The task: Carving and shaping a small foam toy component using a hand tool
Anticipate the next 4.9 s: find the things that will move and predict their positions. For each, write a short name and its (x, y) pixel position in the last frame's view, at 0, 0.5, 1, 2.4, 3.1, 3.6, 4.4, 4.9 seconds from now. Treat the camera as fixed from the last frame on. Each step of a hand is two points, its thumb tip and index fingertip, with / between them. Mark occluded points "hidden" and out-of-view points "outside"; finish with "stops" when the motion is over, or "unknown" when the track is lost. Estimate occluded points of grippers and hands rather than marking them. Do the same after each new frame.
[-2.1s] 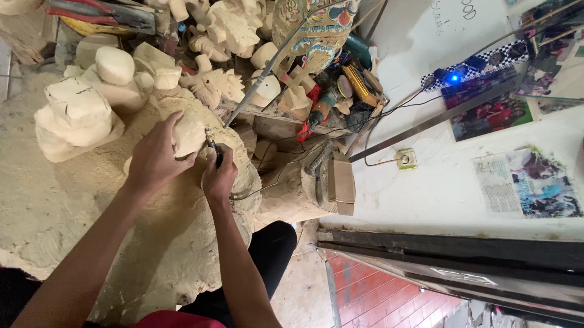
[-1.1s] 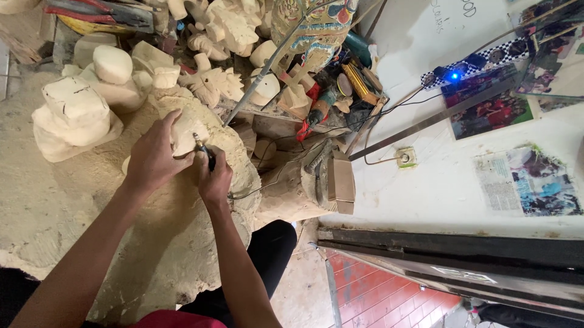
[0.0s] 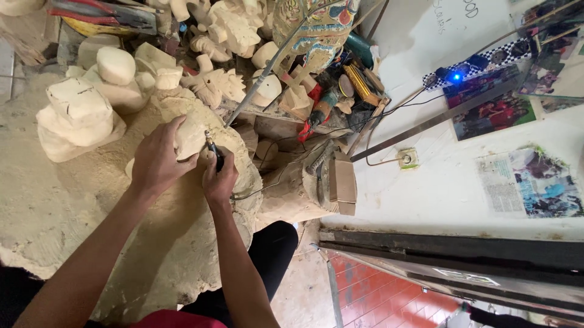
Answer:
right hand: (212, 152)/(217, 149) (214, 152)/(218, 150) (212, 152)/(217, 149) (200, 158)/(207, 153) (201, 155)/(207, 151) (213, 153)/(218, 150) stops

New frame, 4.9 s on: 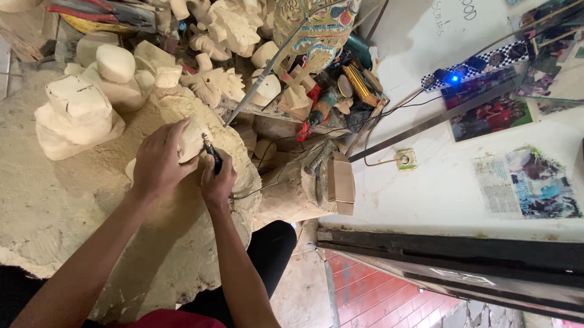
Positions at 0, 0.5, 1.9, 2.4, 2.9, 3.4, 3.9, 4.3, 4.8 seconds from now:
black rotary carving tool: (214, 155) (206, 159) (217, 151) (214, 153) (206, 158) (209, 155) (208, 155) (202, 159) (218, 150)
right hand: (210, 154)/(217, 150) (200, 158)/(208, 154) (213, 151)/(218, 147) (209, 153)/(216, 148) (198, 158)/(206, 154) (202, 156)/(208, 149) (201, 155)/(207, 150) (195, 161)/(201, 156) (213, 150)/(214, 152)

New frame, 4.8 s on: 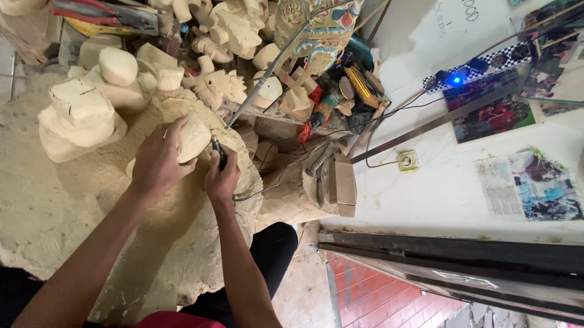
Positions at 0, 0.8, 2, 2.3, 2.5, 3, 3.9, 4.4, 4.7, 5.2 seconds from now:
black rotary carving tool: (220, 152) (216, 155) (221, 155) (221, 155) (221, 156) (218, 158) (220, 156) (211, 159) (210, 161) (214, 158)
left hand: (194, 161)/(185, 116) (194, 156)/(183, 112) (194, 155)/(190, 126) (192, 157)/(192, 128) (192, 157)/(190, 127) (192, 155)/(188, 125) (194, 155)/(190, 125) (190, 152)/(185, 123) (191, 153)/(185, 122) (194, 156)/(191, 110)
right hand: (214, 151)/(216, 153) (210, 155)/(215, 151) (217, 155)/(220, 152) (219, 155)/(222, 151) (218, 156)/(221, 152) (213, 158)/(217, 154) (218, 155)/(222, 152) (205, 162)/(210, 157) (204, 162)/(210, 156) (208, 159)/(214, 153)

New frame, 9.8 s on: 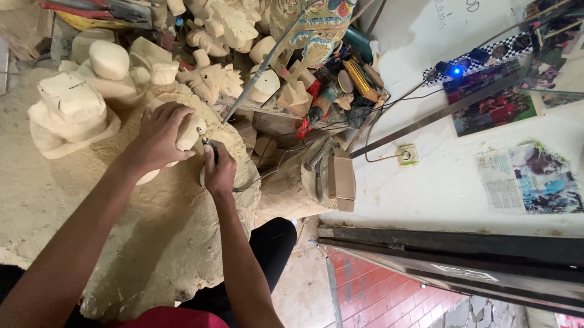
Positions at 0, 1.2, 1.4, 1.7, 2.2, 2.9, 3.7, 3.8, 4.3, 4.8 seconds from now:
right hand: (207, 146)/(206, 143) (207, 145)/(207, 147) (208, 145)/(207, 147) (207, 146)/(207, 147) (205, 148)/(205, 149) (199, 153)/(201, 157) (201, 152)/(203, 154) (199, 154)/(202, 156) (202, 151)/(205, 150) (198, 155)/(202, 155)

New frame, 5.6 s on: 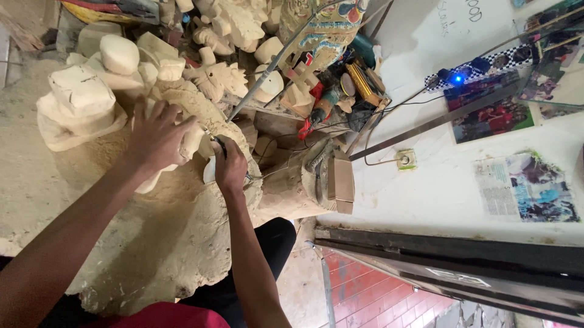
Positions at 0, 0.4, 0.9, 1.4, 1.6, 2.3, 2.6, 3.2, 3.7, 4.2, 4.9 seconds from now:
black rotary carving tool: (220, 145) (216, 147) (214, 149) (212, 158) (212, 157) (215, 151) (215, 154) (214, 159) (216, 154) stops
right hand: (212, 142)/(217, 138) (206, 143)/(211, 142) (205, 146)/(209, 145) (199, 153)/(204, 154) (200, 153)/(205, 155) (205, 146)/(209, 144) (204, 151)/(208, 149) (200, 155)/(208, 160) (203, 150)/(210, 153) (202, 151)/(208, 156) (204, 148)/(211, 152)

